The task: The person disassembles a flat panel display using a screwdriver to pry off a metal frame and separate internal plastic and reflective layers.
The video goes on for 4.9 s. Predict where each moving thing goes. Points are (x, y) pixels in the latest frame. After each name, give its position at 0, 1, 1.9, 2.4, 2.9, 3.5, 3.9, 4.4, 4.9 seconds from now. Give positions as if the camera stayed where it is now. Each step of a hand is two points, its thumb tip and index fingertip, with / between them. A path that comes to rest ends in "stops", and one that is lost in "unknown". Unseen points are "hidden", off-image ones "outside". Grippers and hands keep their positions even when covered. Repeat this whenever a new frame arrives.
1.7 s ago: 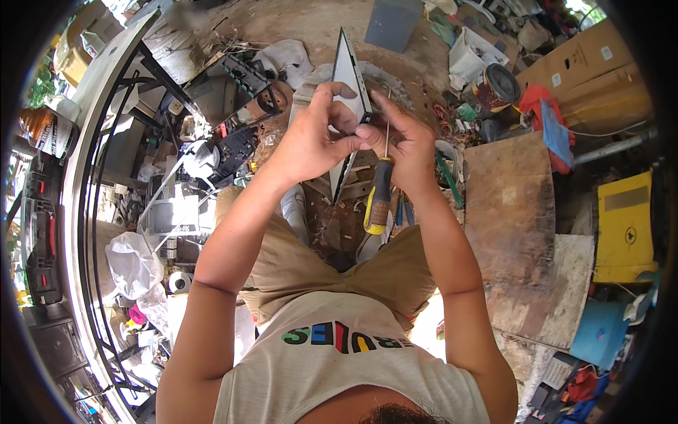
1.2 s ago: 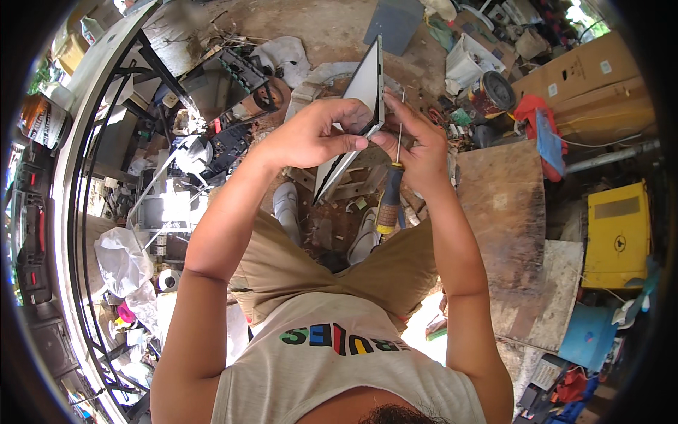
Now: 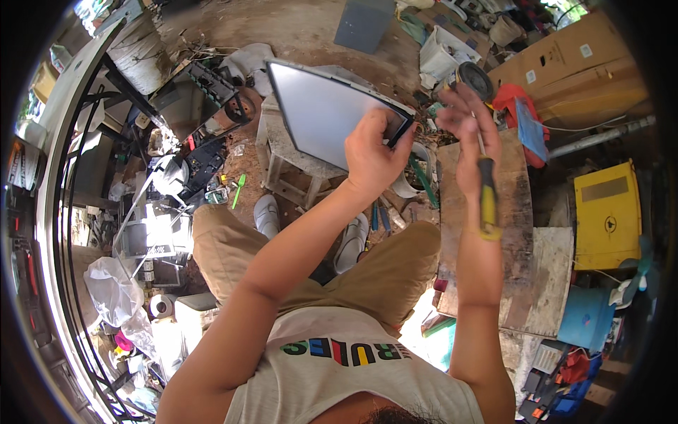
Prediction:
yellow and black screwdriver: (485, 173) (481, 175) (442, 175) (468, 166) (493, 135) (416, 138) (389, 142) (438, 53) (453, 55)
flat display panel: (334, 119) (360, 119) (355, 115) (353, 111) (345, 114) (336, 112) (333, 111) (339, 115) (338, 117)
thin black display frame: (334, 119) (360, 119) (355, 115) (353, 111) (350, 114) (341, 112) (336, 111) (345, 116) (343, 120)
left hand: (408, 129)/(394, 125) (424, 134)/(420, 123) (423, 135)/(418, 128) (401, 102)/(383, 103) (398, 94)/(385, 95) (375, 96)/(387, 93) (365, 95)/(385, 92) (403, 113)/(384, 95) (350, 72)/(361, 82)
right hand: (464, 114)/(460, 84) (435, 137)/(452, 139) (423, 125)/(433, 132) (424, 124)/(437, 127) (444, 111)/(453, 113) (377, 102)/(393, 101) (373, 102)/(380, 98) (376, 61)/(389, 62) (385, 57)/(395, 62)

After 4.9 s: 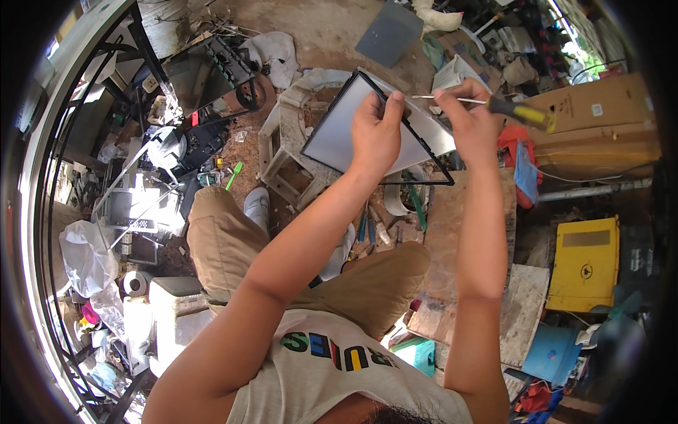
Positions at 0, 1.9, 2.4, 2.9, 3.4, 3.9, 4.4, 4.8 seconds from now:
yellow and black screwdriver: (496, 106) (437, 117) (494, 169) (441, 195) (449, 214) (333, 223) (294, 237) (295, 242)
flat display panel: (373, 132) (359, 139) (351, 141) (323, 138) (355, 165) (317, 180) (288, 212) (290, 211)
thin black display frame: (375, 136) (364, 144) (355, 151) (325, 145) (353, 179) (318, 180) (284, 212) (287, 211)
left hand: (396, 93)/(400, 104) (392, 101)/(392, 102) (441, 150)/(430, 135) (400, 172)/(394, 158) (389, 165)/(379, 159) (325, 173)/(327, 179) (277, 192)/(278, 201) (277, 195)/(277, 204)
right hand: (435, 89)/(441, 96) (384, 91)/(397, 87) (451, 128)/(467, 131) (418, 159)/(425, 161) (431, 167)/(436, 166) (338, 197)/(344, 191) (298, 216)/(302, 213) (300, 214)/(305, 215)

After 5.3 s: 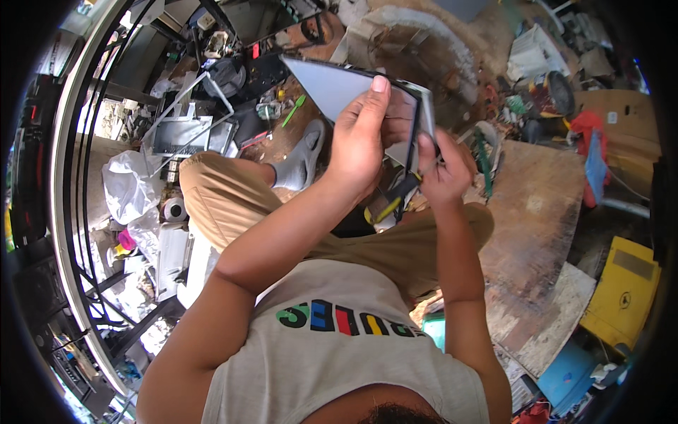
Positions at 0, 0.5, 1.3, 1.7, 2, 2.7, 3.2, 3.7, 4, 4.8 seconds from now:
yellow and black screwdriver: (405, 188) (464, 197) (396, 171) (392, 183) (492, 232) (484, 192) (485, 178) (482, 184) (479, 174) (494, 175)
flat display panel: (366, 106) (428, 68) (437, 77) (420, 92) (424, 110) (431, 114) (434, 112) (435, 112) (440, 110) (450, 117)
thin black display frame: (366, 111) (453, 80) (463, 84) (448, 102) (454, 126) (460, 128) (461, 125) (461, 123) (465, 119) (455, 111)
left hand: (370, 80)/(396, 100) (457, 51)/(444, 64) (447, 109)/(438, 95) (433, 112)/(415, 106) (433, 125)/(421, 123) (446, 124)/(433, 119) (448, 123)/(434, 123) (449, 123)/(434, 126) (452, 124)/(434, 126) (449, 114)/(444, 117)
right hand: (418, 136)/(425, 129) (480, 143)/(495, 130) (400, 147)/(426, 129) (396, 166)/(418, 144) (485, 195)/(471, 175) (459, 163)/(449, 153) (458, 156)/(453, 154) (456, 158)/(452, 157) (453, 153)/(450, 152) (472, 142)/(464, 141)

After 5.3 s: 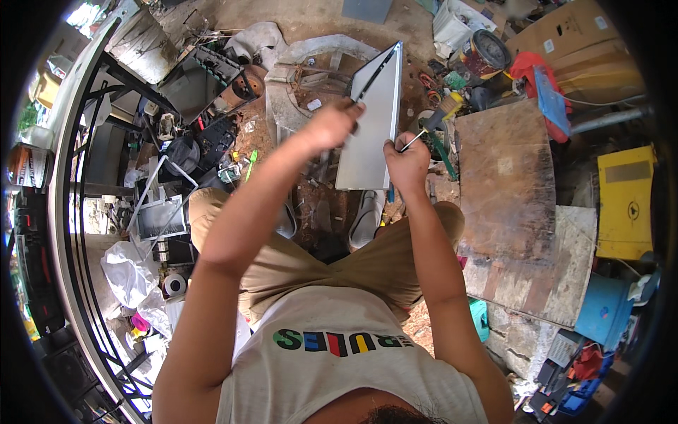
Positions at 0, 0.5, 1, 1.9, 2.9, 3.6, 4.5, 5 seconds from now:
yellow and black screwdriver: (430, 126) (439, 123) (448, 145) (450, 150) (435, 151) (446, 153) (420, 160) (412, 155)
flat display panel: (371, 125) (373, 121) (372, 131) (379, 132) (369, 131) (383, 133) (365, 125) (362, 129)
thin black display frame: (353, 109) (284, 42) (202, 58) (199, 83) (207, 78) stops
translucent plastic sheet: hidden (368, 122) (356, 134) (364, 133) (352, 124) (201, 60) (195, 81) (195, 81)
left hand: (362, 103)/(354, 108) outside (157, 57)/(160, 71) (159, 103)/(161, 113) (311, 131)/(309, 127) (185, 84)/(181, 81) (337, 159)/(313, 144) (325, 155)/(323, 156)
right hand: (388, 143)/(396, 150) (404, 141)/(413, 152) (414, 153)/(426, 163) (417, 163)/(427, 171) (402, 160)/(409, 168) (418, 162)/(427, 169) (395, 155)/(397, 159) (401, 151)/(400, 150)

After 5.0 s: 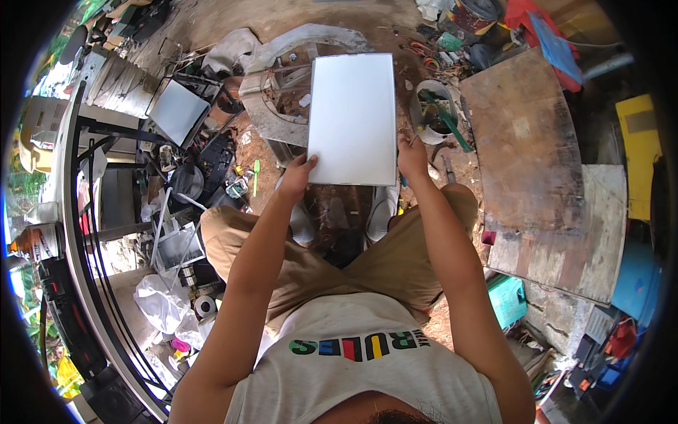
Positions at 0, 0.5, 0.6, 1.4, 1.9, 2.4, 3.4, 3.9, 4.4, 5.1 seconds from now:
yellow and black screwdriver: (413, 136) (409, 134) (409, 136) (413, 132) (415, 129) (411, 131) (411, 130) (410, 129) (411, 133) (426, 106)
flat display panel: (353, 120) (350, 123) (351, 122) (350, 122) (352, 124) (351, 124) (350, 122) (349, 123) (351, 121) (329, 127)
left hand: (319, 156)/(319, 156) (311, 158)/(301, 154) (312, 155)/(300, 152) (319, 121)/(295, 114) (329, 97)/(301, 93) (348, 98)/(312, 79) (337, 86)/(314, 54) (334, 82)/(316, 51) (355, 91)/(305, 62) (299, 163)/(300, 165)
right hand: (400, 134)/(399, 133) (391, 140)/(388, 141) (392, 140)/(388, 141) (393, 141)/(391, 142) (394, 146)/(393, 147) (394, 146)/(393, 147) (392, 145)/(391, 148) (391, 144)/(392, 148) (392, 144)/(392, 147) (405, 115)/(404, 124)

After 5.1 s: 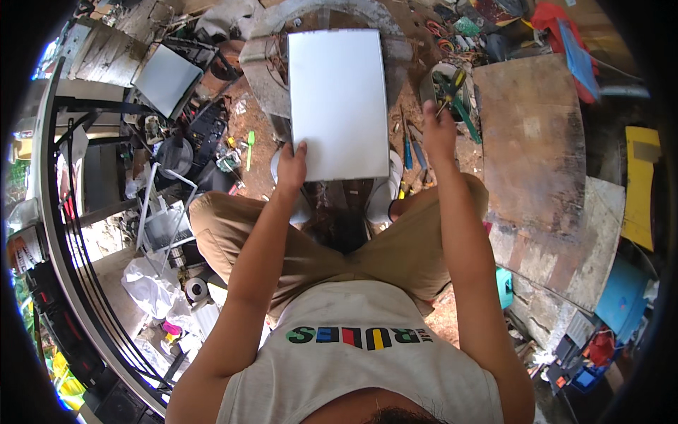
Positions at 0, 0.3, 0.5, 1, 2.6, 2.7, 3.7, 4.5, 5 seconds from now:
yellow and black screwdriver: (449, 96) (438, 95) (435, 105) (429, 106) (428, 131) (428, 131) (428, 136) (423, 134) (421, 133)
left hand: (302, 142)/(303, 144) (294, 139)/(299, 140) (290, 139)/(298, 139) (290, 137)/(297, 133) (294, 162)/(309, 159) (294, 162)/(309, 159) (294, 161)/(310, 159) (294, 157)/(308, 157) (285, 146)/(282, 141)
right hand: (426, 103)/(422, 110) (419, 90)/(409, 99) (404, 98)/(401, 99) (401, 101)/(398, 104) (402, 130)/(403, 130) (401, 130)/(402, 131) (401, 132)/(401, 132) (396, 129)/(391, 130) (397, 127)/(391, 128)

